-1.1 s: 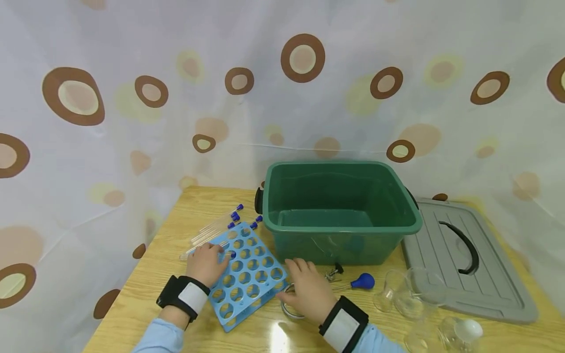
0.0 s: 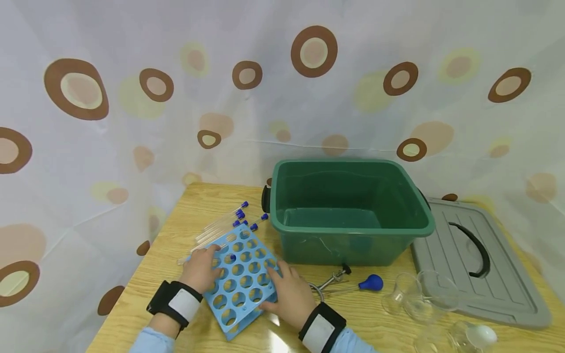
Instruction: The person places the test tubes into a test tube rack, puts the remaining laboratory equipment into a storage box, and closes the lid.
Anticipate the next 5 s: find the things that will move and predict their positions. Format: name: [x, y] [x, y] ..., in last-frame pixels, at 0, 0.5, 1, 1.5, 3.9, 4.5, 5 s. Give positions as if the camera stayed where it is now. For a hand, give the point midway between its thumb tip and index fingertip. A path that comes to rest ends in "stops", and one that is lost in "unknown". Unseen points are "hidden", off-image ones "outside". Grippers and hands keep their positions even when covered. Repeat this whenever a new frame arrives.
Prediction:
light blue test tube rack: [240, 279] [240, 285] [246, 288] [264, 291] [328, 319] stops
clear test tube with blue cap: [213, 266] [213, 266] [213, 266] [213, 266] [213, 266] [221, 267] [232, 253]
left hand: [229, 256] [227, 260] [234, 260] [248, 266] [277, 292] [252, 250] [258, 233]
right hand: [271, 283] [269, 288] [277, 286] [299, 281] [358, 326] [363, 330] [360, 332]

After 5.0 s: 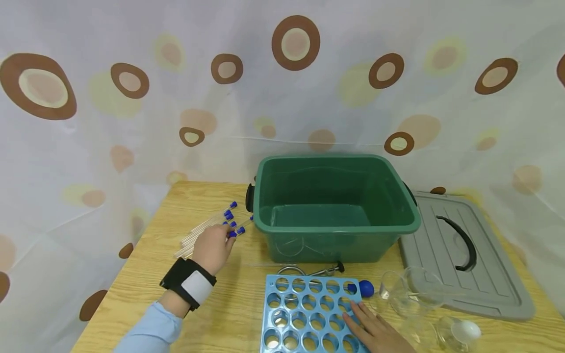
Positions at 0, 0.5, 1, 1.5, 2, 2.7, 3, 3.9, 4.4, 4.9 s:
clear test tube with blue cap: [216, 254] [231, 255] [267, 267] [272, 275] [273, 279] stops
left hand: [243, 233] [239, 221] [273, 235] [282, 244] [283, 252] [284, 256] [284, 258] [261, 234] [248, 229] [251, 236]

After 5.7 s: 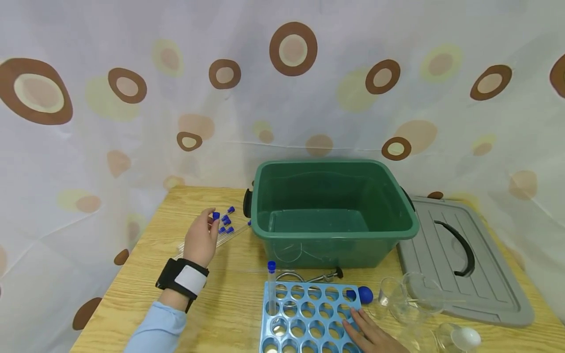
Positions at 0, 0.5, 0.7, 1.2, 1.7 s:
clear test tube with blue cap: [212, 243] [209, 244] [213, 240] [226, 229] hidden
left hand: [226, 213] [219, 206] [218, 202] [227, 185] unknown

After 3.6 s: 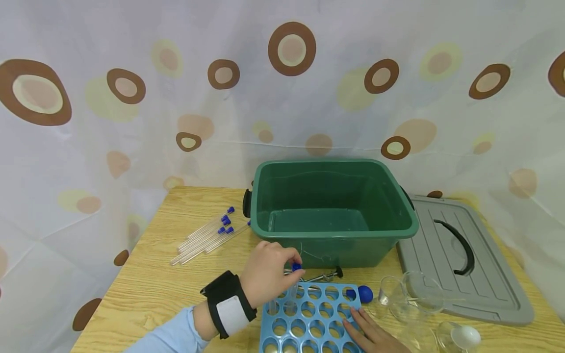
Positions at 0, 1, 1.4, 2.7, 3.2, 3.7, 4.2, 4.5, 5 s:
clear test tube with blue cap: [228, 238] [228, 238] [228, 238] [232, 234] [218, 233] [209, 236] [205, 229] [221, 225] [254, 218]
left hand: [308, 266] [299, 253] [247, 208] [256, 214] [240, 211] [222, 212] [214, 200] [227, 194] [261, 187]
right hand: [348, 337] [348, 337] [349, 336] [349, 335] [360, 332] stops

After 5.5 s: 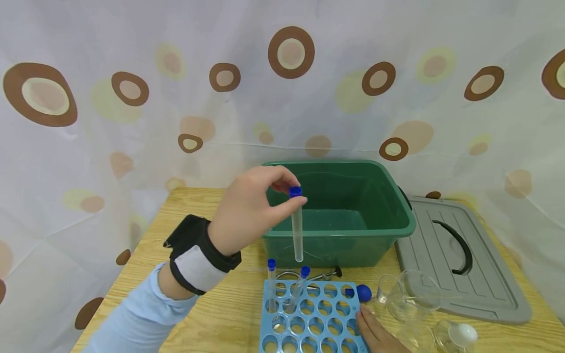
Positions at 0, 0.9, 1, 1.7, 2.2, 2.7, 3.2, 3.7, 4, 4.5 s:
clear test tube with blue cap: [298, 226] [321, 275] [319, 278] [314, 287] [312, 291] [311, 291] [312, 290] [317, 292] stops
left hand: [307, 195] [338, 248] [336, 252] [330, 263] [328, 270] [326, 269] [325, 257] [242, 210] [239, 227] [242, 235]

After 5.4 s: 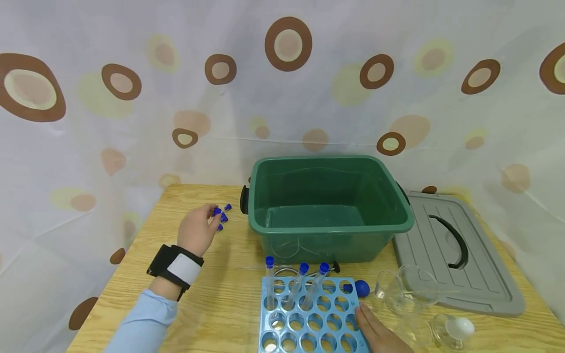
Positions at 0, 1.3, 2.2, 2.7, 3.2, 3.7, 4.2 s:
clear test tube with blue cap: [210, 236] [235, 219] [318, 218] [353, 245] [347, 269] [340, 278] [334, 285]
left hand: [228, 210] [241, 181] [323, 183] [356, 215] [356, 243] [349, 252] [342, 261]

